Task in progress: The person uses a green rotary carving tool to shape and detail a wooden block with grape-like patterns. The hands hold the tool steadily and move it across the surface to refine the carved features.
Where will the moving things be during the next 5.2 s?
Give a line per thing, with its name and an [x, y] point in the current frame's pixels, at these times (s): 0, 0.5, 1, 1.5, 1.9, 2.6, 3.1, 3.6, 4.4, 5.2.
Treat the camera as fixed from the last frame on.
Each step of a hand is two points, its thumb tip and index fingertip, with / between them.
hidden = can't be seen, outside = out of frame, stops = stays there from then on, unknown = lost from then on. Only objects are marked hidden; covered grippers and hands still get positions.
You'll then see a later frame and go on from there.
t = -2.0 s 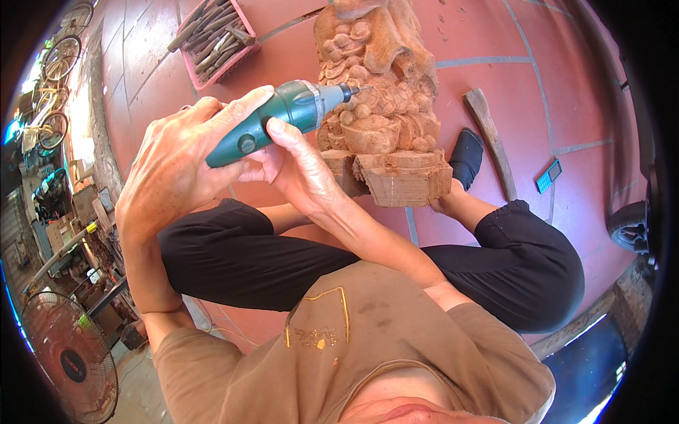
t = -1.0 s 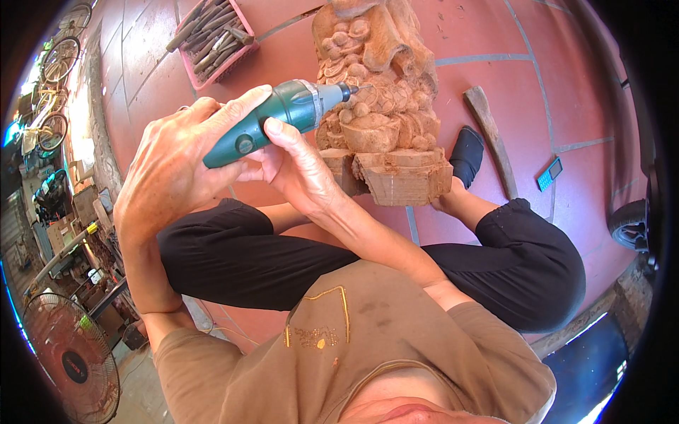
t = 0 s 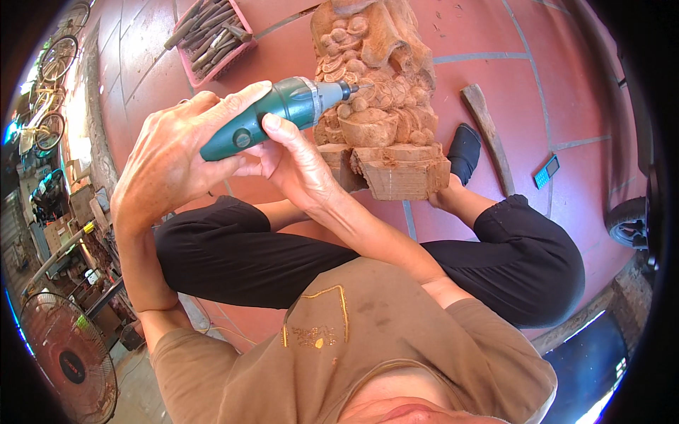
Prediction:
green rotary carving tool: [275, 111] [275, 112] [273, 114] [272, 115] [271, 118] [272, 111] [276, 94] [281, 87] [265, 106] [264, 109]
left hand: [242, 160]/[259, 84] [229, 156]/[258, 84] [242, 163]/[263, 90] [244, 165]/[262, 92] [246, 168]/[260, 94] [225, 149]/[268, 76] [215, 124]/[277, 60] [220, 128]/[290, 54] [240, 159]/[256, 70] [224, 151]/[251, 77]

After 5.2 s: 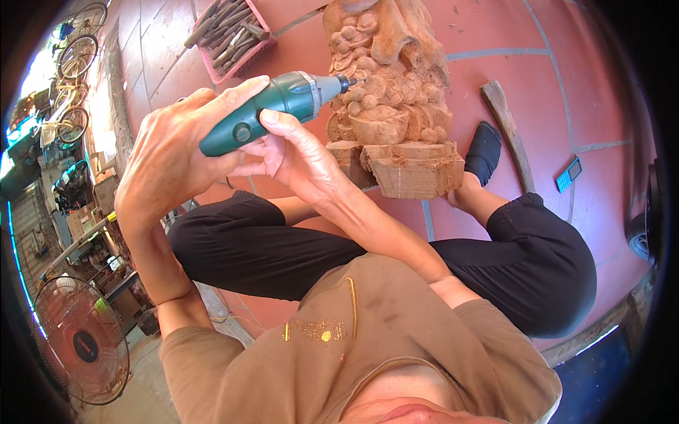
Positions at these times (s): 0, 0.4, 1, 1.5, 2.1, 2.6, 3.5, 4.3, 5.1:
left hand: [236, 148]/[258, 78] [223, 145]/[257, 80] [223, 148]/[255, 80] [242, 160]/[257, 83] [246, 148]/[277, 62] [237, 149]/[269, 74] stops
right hand: [265, 113]/[237, 106] [265, 113]/[240, 107] [262, 116]/[234, 107] [264, 114]/[233, 106] [284, 87]/[233, 88] [279, 92]/[228, 93] [277, 97]/[227, 93] [276, 92]/[232, 94] [279, 94]/[237, 96]

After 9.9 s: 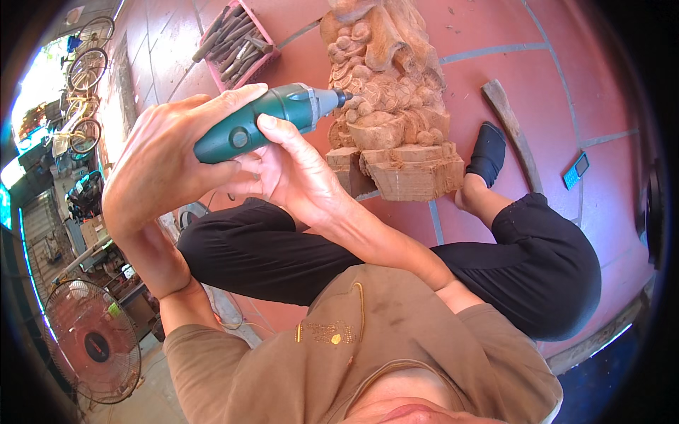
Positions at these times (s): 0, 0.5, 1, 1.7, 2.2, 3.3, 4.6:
green rotary carving tool: [268, 119] [258, 137] [268, 146] [281, 136] [279, 122] [289, 106] [288, 108]
left hand: [241, 166]/[257, 89] [226, 187]/[221, 115] [234, 189]/[231, 124] [240, 183]/[251, 113] [240, 171]/[253, 100] [248, 141]/[266, 81] [247, 141]/[268, 83]
right hand: [266, 115]/[234, 114] [256, 134]/[236, 132] [259, 148]/[241, 142] [272, 137]/[253, 136] [277, 118]/[255, 123] [287, 98]/[259, 102] [288, 96]/[262, 104]

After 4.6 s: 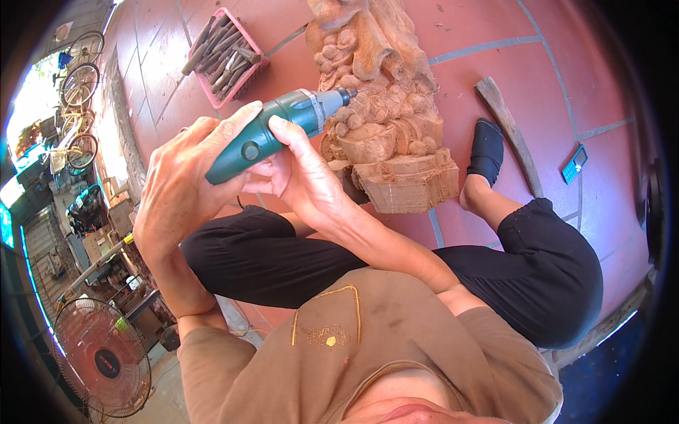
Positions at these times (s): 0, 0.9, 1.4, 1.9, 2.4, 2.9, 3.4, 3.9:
left hand: [238, 164]/[254, 104] [231, 157]/[256, 96] [232, 161]/[256, 95] [237, 157]/[257, 92] [239, 165]/[258, 95] [231, 155]/[259, 89] [240, 159]/[261, 86] [234, 158]/[262, 85]
right hand: [276, 116]/[251, 124] [279, 106]/[249, 114] [280, 106]/[250, 112] [284, 103]/[251, 113] [280, 105]/[245, 110] [285, 101]/[248, 105] [286, 99]/[245, 103] [286, 96]/[240, 99]

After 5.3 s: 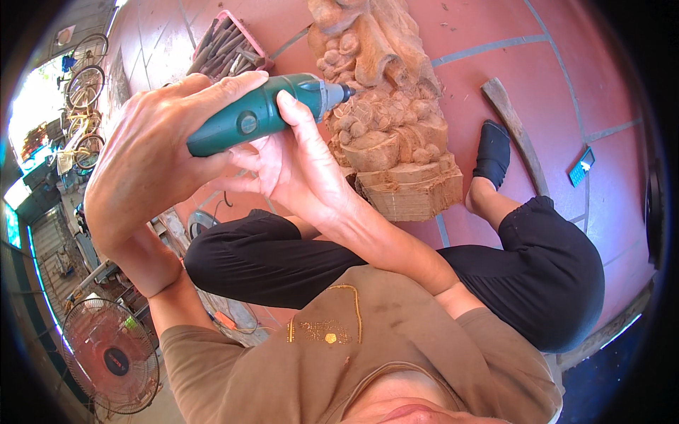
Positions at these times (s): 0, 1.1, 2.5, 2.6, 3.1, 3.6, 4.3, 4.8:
left hand: [221, 149]/[260, 73] [241, 150]/[270, 73] [252, 154]/[274, 74] [252, 154]/[271, 75] [247, 152]/[267, 74] [248, 154]/[267, 75] [245, 153]/[265, 75] [243, 154]/[261, 76]

